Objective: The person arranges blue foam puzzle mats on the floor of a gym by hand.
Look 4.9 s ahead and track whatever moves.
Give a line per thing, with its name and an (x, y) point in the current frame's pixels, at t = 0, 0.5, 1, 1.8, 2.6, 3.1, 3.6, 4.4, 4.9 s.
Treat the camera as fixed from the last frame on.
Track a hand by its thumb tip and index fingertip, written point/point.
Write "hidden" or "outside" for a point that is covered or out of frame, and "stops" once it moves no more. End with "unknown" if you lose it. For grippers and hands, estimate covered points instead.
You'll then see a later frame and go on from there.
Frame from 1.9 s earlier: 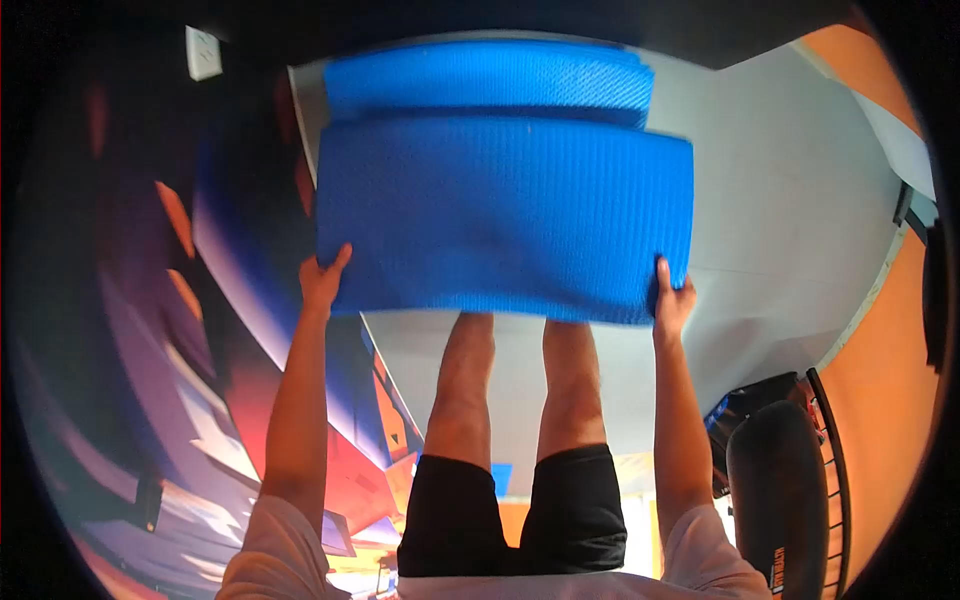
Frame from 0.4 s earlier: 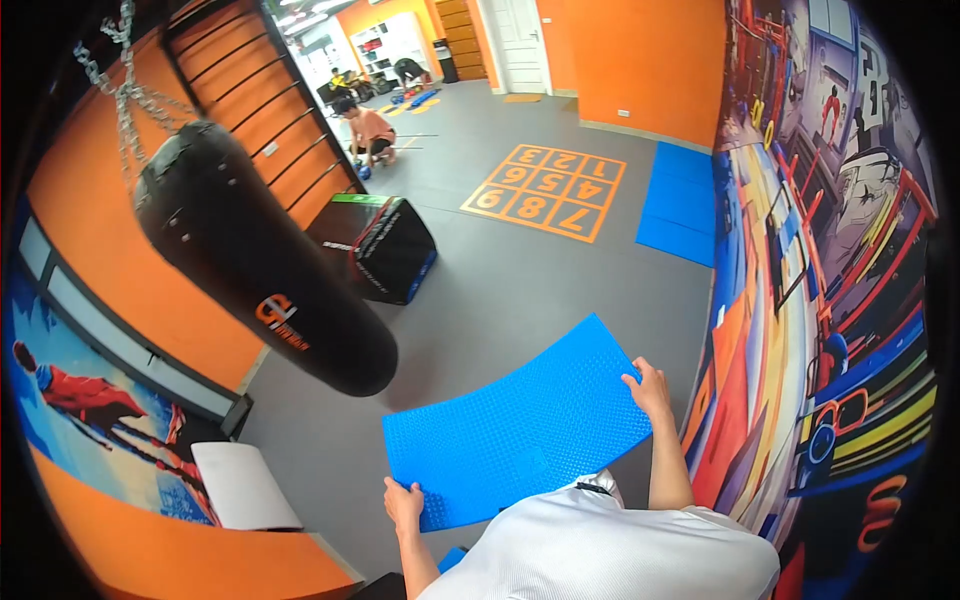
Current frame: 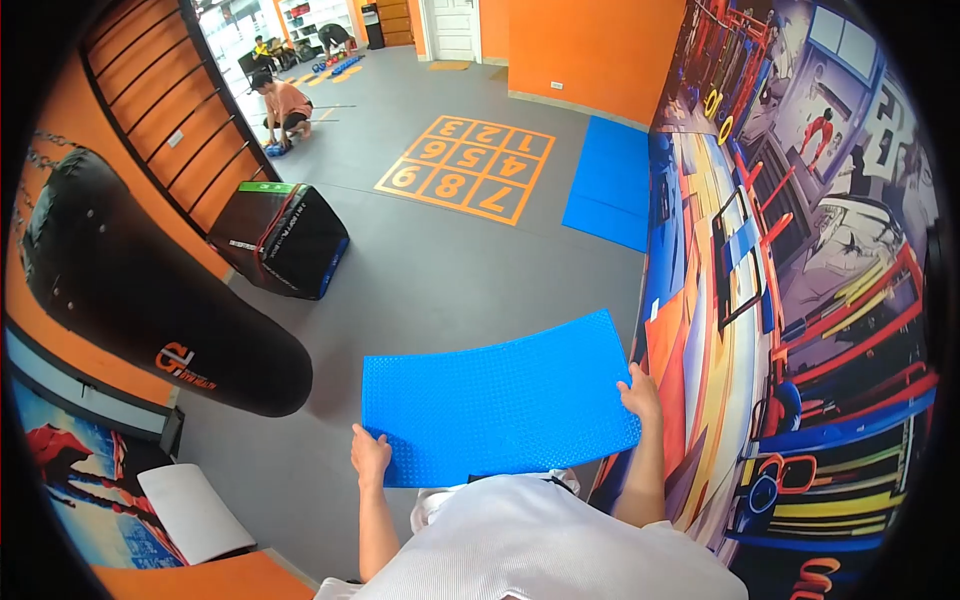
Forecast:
blue folding foam mat: (499, 405) (460, 288) (465, 212) (505, 109) (548, 77) (557, 69) (573, 44) (573, 12) (575, 38)
left hand: (382, 439)/(362, 432) (362, 302)/(348, 290) (383, 199)/(374, 190) (442, 108)/(437, 104) (502, 61)/(499, 57) (513, 61)/(510, 58) (529, 23)/(527, 22) outside (529, 13)/(527, 11)
right hand: (618, 382)/(628, 371) (560, 267)/(574, 262) (551, 217)/(559, 215) (555, 100)/(565, 100) (593, 79)/(601, 83) (596, 65)/(602, 67) (604, 29)/(607, 30) outside (621, 23)/(625, 26)

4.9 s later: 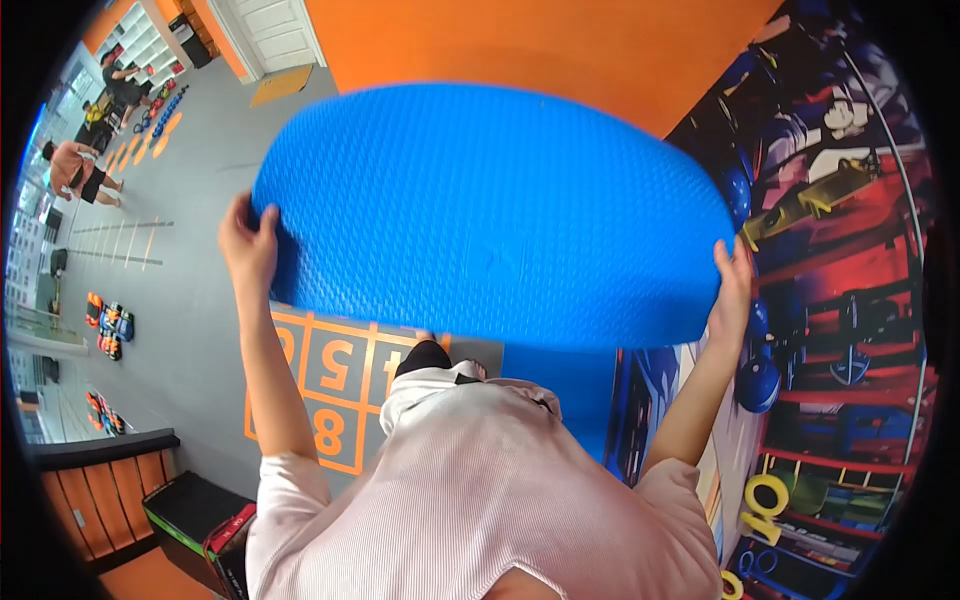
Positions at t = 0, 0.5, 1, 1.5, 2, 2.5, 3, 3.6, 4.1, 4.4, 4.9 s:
blue folding foam mat: (495, 202) (458, 359) (439, 375) (439, 408) (429, 412) (433, 409) (464, 311) stops
left hand: (271, 210)/(260, 195) (292, 385)/(281, 372) (326, 453)/(317, 445) (375, 480)/(370, 475) (367, 458)/(363, 453) (372, 439)/(367, 435) (393, 468)/(381, 455) (427, 582)/(432, 576) outside outside outside
right hand: (725, 245)/(724, 228) (604, 431)/(614, 413) (517, 500)/(537, 478) (489, 495)/(494, 491) (478, 476)/(482, 473) (482, 458)/(488, 455) (474, 487)/(486, 480) outside outside outside outside

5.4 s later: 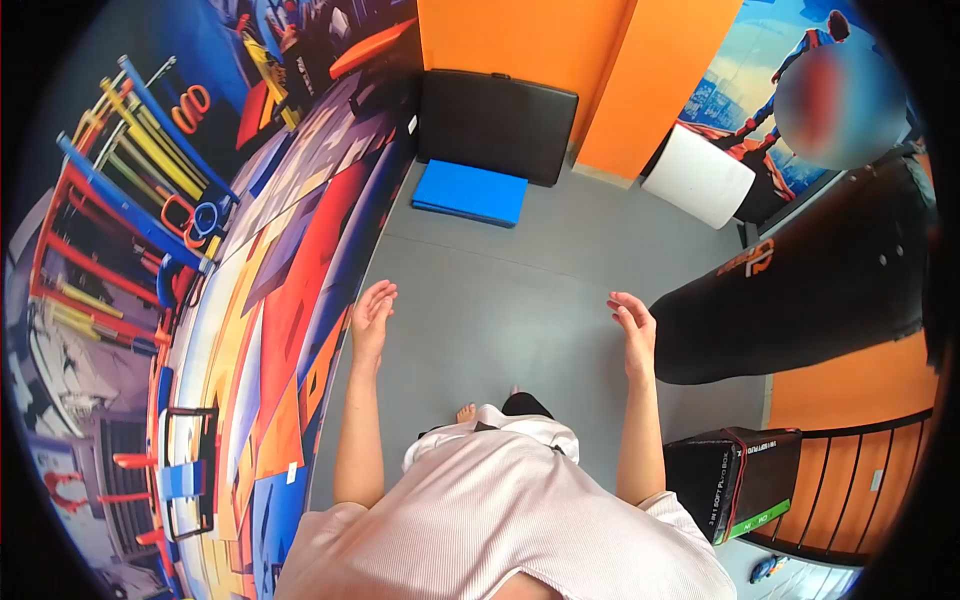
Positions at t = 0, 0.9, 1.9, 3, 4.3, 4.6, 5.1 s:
blue folding foam mat: (470, 192) (470, 192) (465, 198) (476, 173) (465, 215) (418, 309) (442, 463)
left hand: (389, 298)/(388, 283) (411, 142)/(411, 143) (422, 193)/(411, 194) (426, 155)/(418, 155) (515, 144)/(526, 142) (518, 236)/(531, 232) (585, 410)/(596, 406)
right hand: (619, 310)/(616, 296) (538, 118)/(535, 121) (516, 203)/(526, 205) (528, 191)/(533, 197) (379, 293)/(367, 300) (307, 359)/(298, 364) (300, 468)/(288, 476)

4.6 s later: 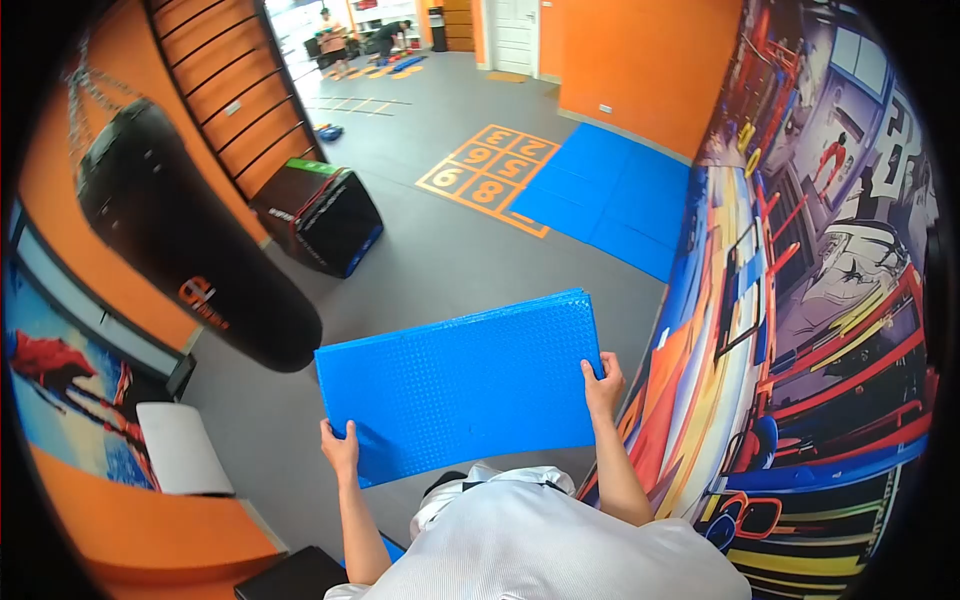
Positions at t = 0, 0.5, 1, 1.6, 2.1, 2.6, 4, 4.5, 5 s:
blue folding foam mat: (462, 387) (473, 231) (462, 162) (437, 93) (444, 70) (468, 53) (519, 30) (529, 23) (534, 14)
left hand: (347, 423)/(335, 421) (373, 263)/(364, 262) (387, 183)/(380, 183) (374, 129)/(369, 129) (397, 87)/(394, 86) (425, 69)/(422, 69) (489, 40)/(486, 40) (503, 31)/(500, 31) (510, 10)/(506, 10)
right hand: (584, 362)/(595, 360) (599, 264)/(611, 259) (563, 203)/(569, 207) (500, 104)/(506, 107) (501, 87)/(505, 90) (515, 69)/(517, 70) (552, 42)/(554, 44) (566, 33)/(569, 35) (571, 11)/(574, 13)

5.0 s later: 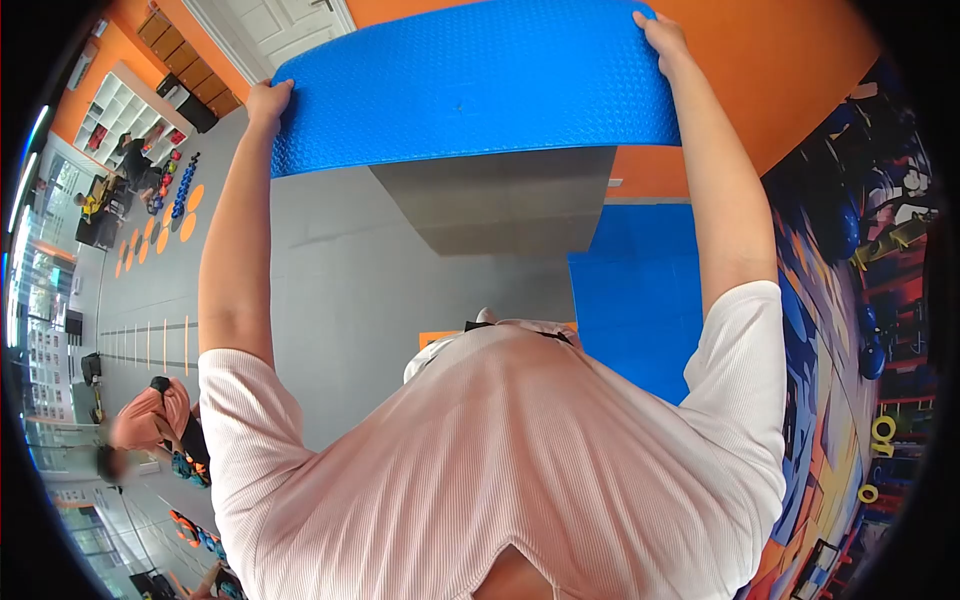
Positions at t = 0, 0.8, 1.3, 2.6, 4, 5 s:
blue folding foam mat: (480, 105) (490, 100) (505, 156) (523, 445) (526, 395) (526, 395)
left hand: (291, 83)/(275, 84) (250, 74)/(248, 77) (185, 244)/(191, 226) (453, 510)/(451, 509) (494, 505)/(471, 499) outside
right hand: (630, 14)/(631, 14) (732, 15)/(720, 8) (812, 202)/(801, 186) (598, 509)/(598, 505) (580, 511)/(587, 502) outside

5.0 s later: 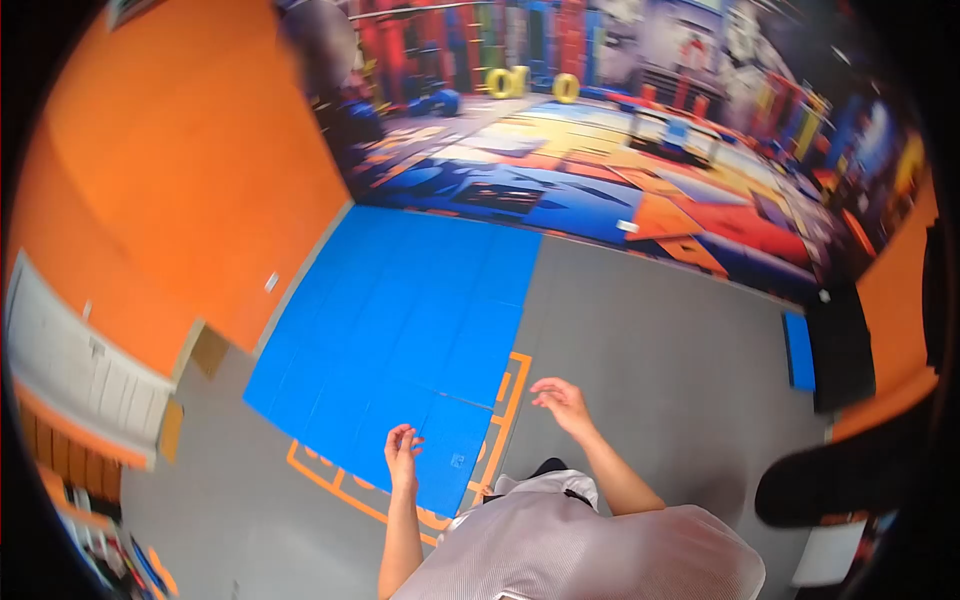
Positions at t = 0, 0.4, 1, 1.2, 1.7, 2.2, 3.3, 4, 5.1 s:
blue folding foam mat: (799, 351) (799, 351) (799, 351) (799, 351) (799, 351) (799, 351) (799, 351) (792, 356) (825, 261)
left hand: (411, 431)/(410, 427) (598, 371)/(597, 369) (746, 305)/(743, 305) (756, 271)/(752, 271) (799, 260)/(797, 262) (827, 262)/(825, 265) (789, 326)/(787, 320) (783, 324)/(774, 316) (814, 281)/(809, 276)
right hand: (544, 396)/(537, 386) (700, 420)/(697, 414) (805, 404)/(805, 400) (821, 377)/(820, 374) (837, 380)/(836, 380) (868, 346)/(866, 346) (804, 382)/(801, 390) (792, 395)/(787, 400) (837, 270)/(839, 268)

